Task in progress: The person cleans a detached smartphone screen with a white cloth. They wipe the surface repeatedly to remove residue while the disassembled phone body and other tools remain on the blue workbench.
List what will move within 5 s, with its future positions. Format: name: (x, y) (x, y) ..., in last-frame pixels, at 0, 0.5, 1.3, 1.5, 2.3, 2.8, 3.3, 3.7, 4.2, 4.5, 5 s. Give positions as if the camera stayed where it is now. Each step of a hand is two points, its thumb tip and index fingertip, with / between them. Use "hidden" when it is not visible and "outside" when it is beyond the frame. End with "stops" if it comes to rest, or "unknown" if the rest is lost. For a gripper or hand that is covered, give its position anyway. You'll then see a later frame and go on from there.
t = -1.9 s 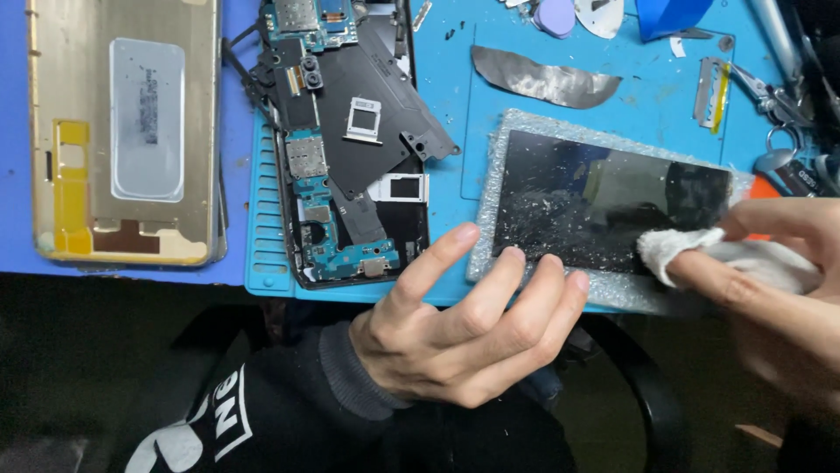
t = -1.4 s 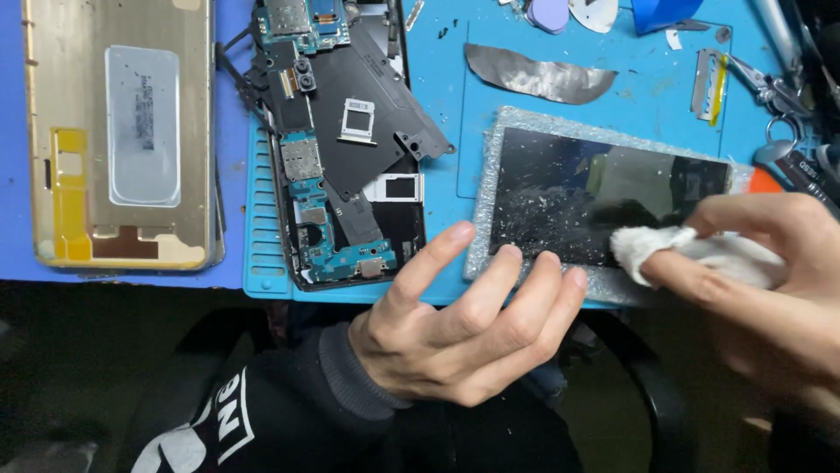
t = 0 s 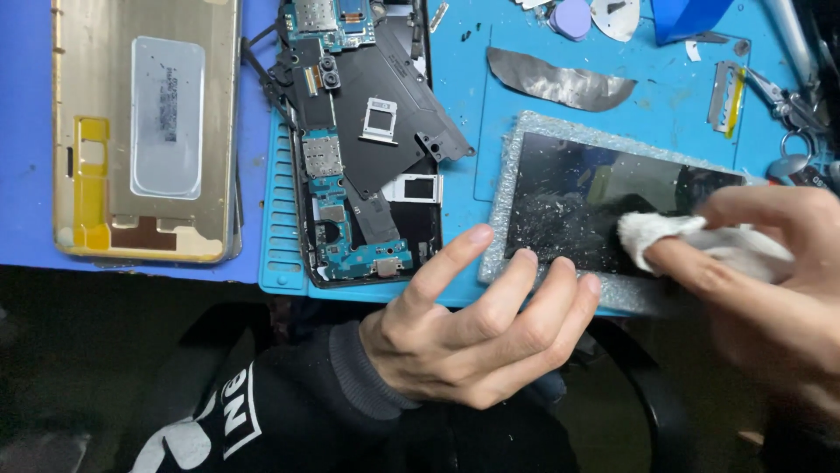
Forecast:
white cleaning cloth: (705, 242) (681, 241) (684, 233) (673, 212) (671, 217) (669, 217) (676, 214) (692, 235) (686, 245) (699, 248) (685, 248)
right hand: (669, 271)/(659, 246) (659, 265)/(644, 246) (648, 253)/(653, 229) (645, 243)/(644, 232) (649, 248)/(640, 234) (649, 264)/(643, 209) (652, 242)/(654, 243) (654, 265)/(646, 234) (655, 273)/(645, 243) (650, 271)/(683, 228) (664, 288)/(639, 242)

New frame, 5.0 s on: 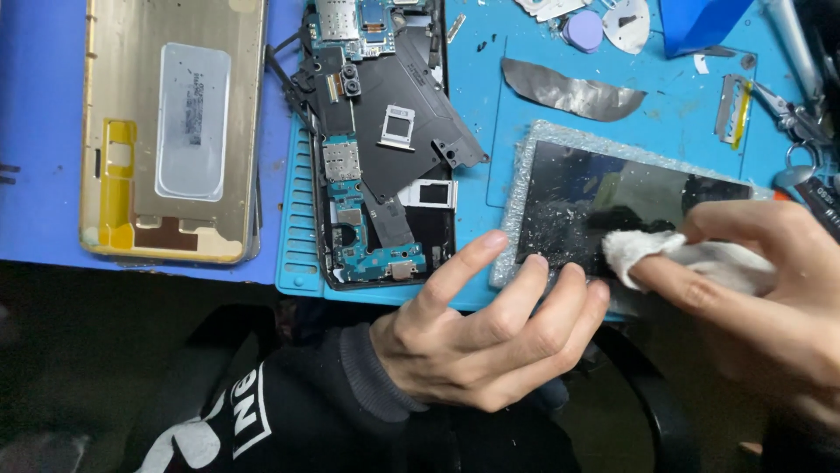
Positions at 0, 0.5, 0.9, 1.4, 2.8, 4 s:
white cleaning cloth: (688, 258) (660, 248) (691, 224) (692, 230) (655, 222) (689, 227)
right hand: (667, 296)/(643, 250) (684, 291)/(621, 245) (680, 287)/(638, 245) (673, 273)/(627, 241) (640, 261)/(619, 229) (639, 255)/(647, 234)

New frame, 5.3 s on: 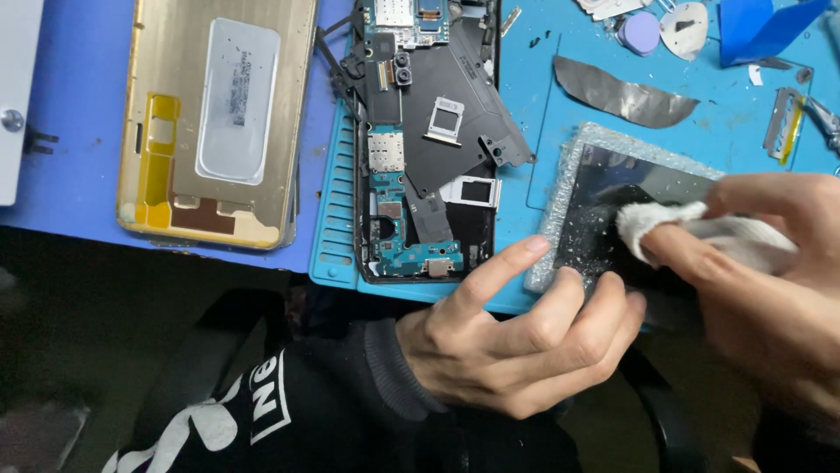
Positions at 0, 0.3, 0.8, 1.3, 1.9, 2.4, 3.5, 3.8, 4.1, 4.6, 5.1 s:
white cleaning cloth: (705, 231) (692, 228) (688, 229) (712, 232) (710, 237) (705, 238) (716, 238) (723, 237) (691, 232) (693, 234) (710, 248)
right hand: (654, 256)/(654, 253) (669, 261)/(634, 230) (666, 269)/(633, 235) (667, 256)/(677, 250) (664, 260)/(684, 253) (681, 282)/(648, 239) (676, 253)/(692, 229) (664, 254)/(659, 233) (665, 260)/(636, 219) (670, 269)/(641, 233) (670, 273)/(658, 246)

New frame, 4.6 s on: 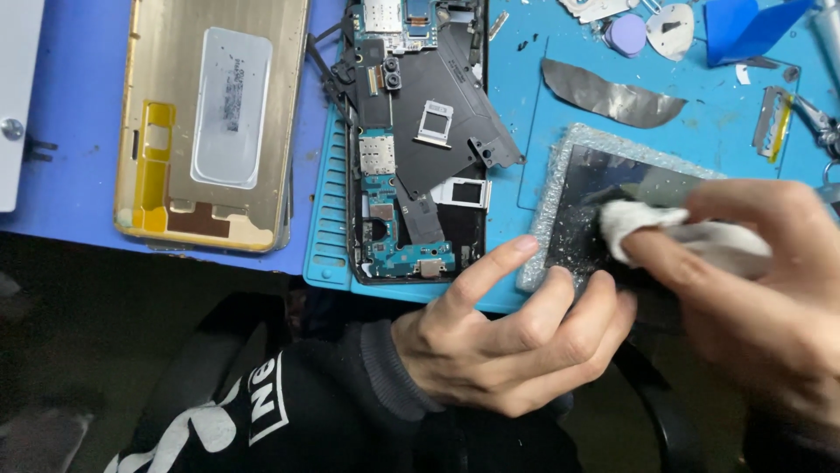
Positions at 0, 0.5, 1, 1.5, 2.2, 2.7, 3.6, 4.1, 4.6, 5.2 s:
white cleaning cloth: (685, 233) (701, 246) (653, 252) (648, 252) (680, 254) (704, 240) (658, 243) (651, 235) (650, 231) (680, 238)
left hand: (608, 301)/(632, 293) (610, 300)/(634, 292) (596, 305)/(626, 297) (597, 310)/(624, 301) (598, 302)/(625, 294) (599, 297)/(621, 289) (592, 304)/(617, 298) stops
right hand: (663, 268)/(633, 232) (663, 272)/(650, 244) (674, 298)/(615, 252) (667, 290)/(612, 256) (640, 290)/(654, 261) (735, 228)/(666, 206) (636, 269)/(619, 238) (632, 262)/(601, 241) (624, 257)/(611, 233) (649, 267)/(618, 231)

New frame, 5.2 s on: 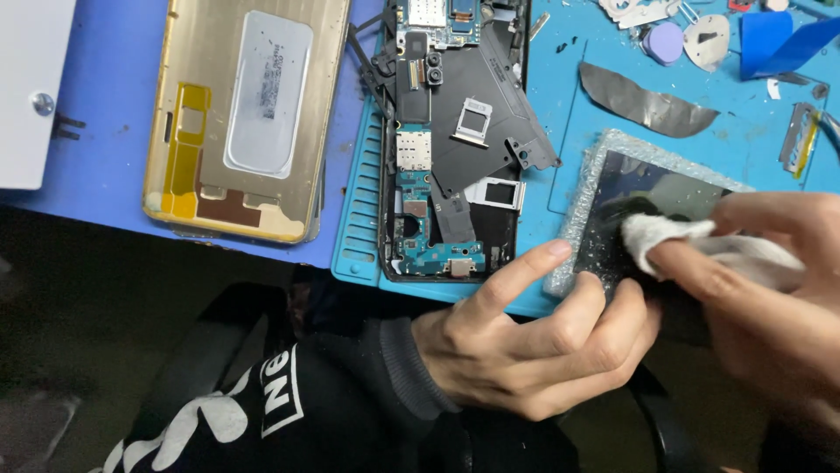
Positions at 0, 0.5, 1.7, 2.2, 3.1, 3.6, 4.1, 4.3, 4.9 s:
white cleaning cloth: (711, 247) (709, 248) (674, 243) (672, 242) (708, 235) (710, 236) (696, 238) (694, 256) (674, 238)
right hand: (676, 275)/(649, 237) (659, 261)/(647, 243) (655, 277)/(624, 241) (655, 276)/(627, 243) (660, 265)/(638, 236) (656, 268)/(635, 240) (648, 280)/(632, 256) (656, 292)/(633, 254) (666, 281)/(627, 248)

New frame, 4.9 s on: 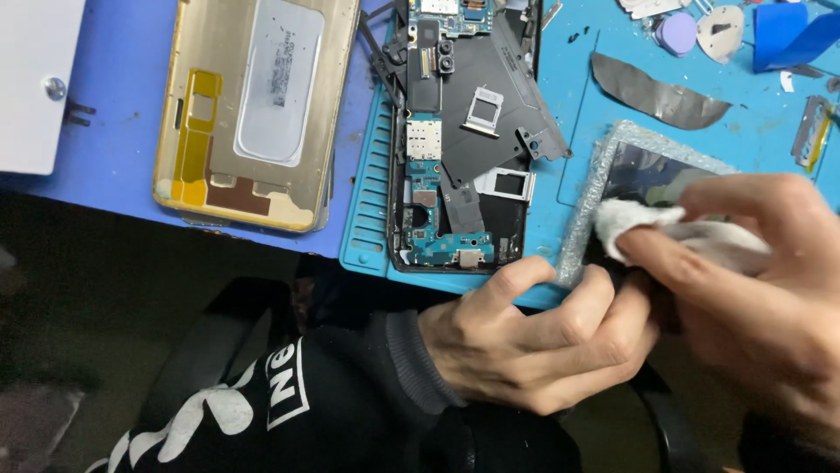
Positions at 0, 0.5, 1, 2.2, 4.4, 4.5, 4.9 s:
white cleaning cloth: (682, 233) (682, 246) (679, 248) (712, 258) (682, 263) (728, 275) (701, 266)
left hand: (631, 305)/(654, 299) (631, 311)/(657, 298) (628, 304)/(651, 297) (627, 307)/(657, 297) (587, 295)/(605, 296) (584, 293)/(603, 295) (578, 281)/(621, 305)
right hand: (674, 275)/(636, 242) (664, 288)/(638, 259) (658, 278)/(641, 252) (667, 286)/(642, 259) (668, 298)/(628, 266) (676, 303)/(640, 267) (650, 331)/(648, 270)

